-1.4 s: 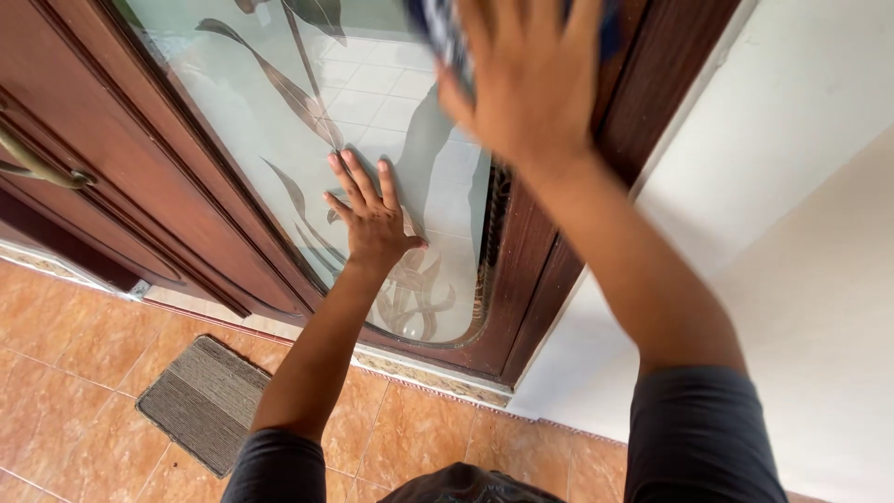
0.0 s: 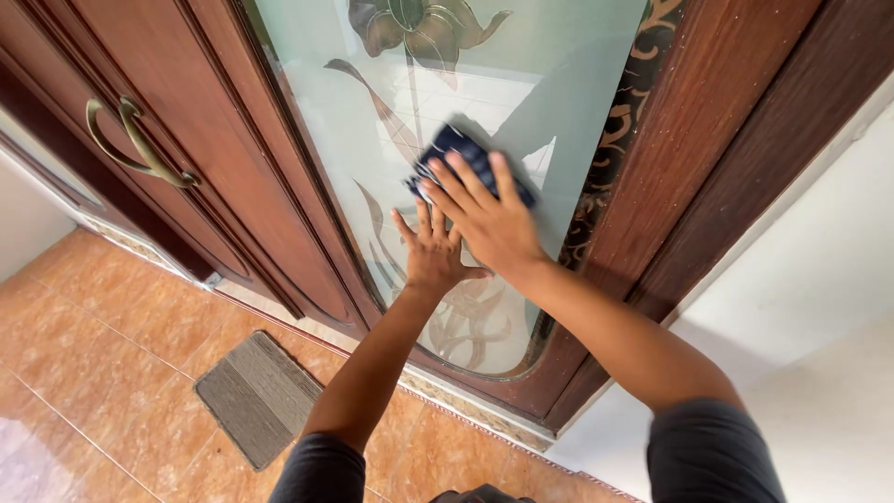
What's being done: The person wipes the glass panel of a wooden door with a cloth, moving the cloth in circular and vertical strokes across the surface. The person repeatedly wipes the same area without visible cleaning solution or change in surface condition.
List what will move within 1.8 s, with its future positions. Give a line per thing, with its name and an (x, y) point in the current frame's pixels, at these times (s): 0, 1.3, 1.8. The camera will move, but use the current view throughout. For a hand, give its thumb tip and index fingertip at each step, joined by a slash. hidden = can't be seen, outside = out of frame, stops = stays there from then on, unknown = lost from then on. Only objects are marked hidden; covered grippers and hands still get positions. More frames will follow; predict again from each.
dark blue checkered cloth: (468, 168) (464, 362) (474, 190)
left hand: (484, 281)/(466, 200) (484, 372)/(467, 345) (512, 199)/(445, 141)
right hand: (457, 203)/(421, 179) (500, 374)/(455, 337) (610, 364)/(582, 320)

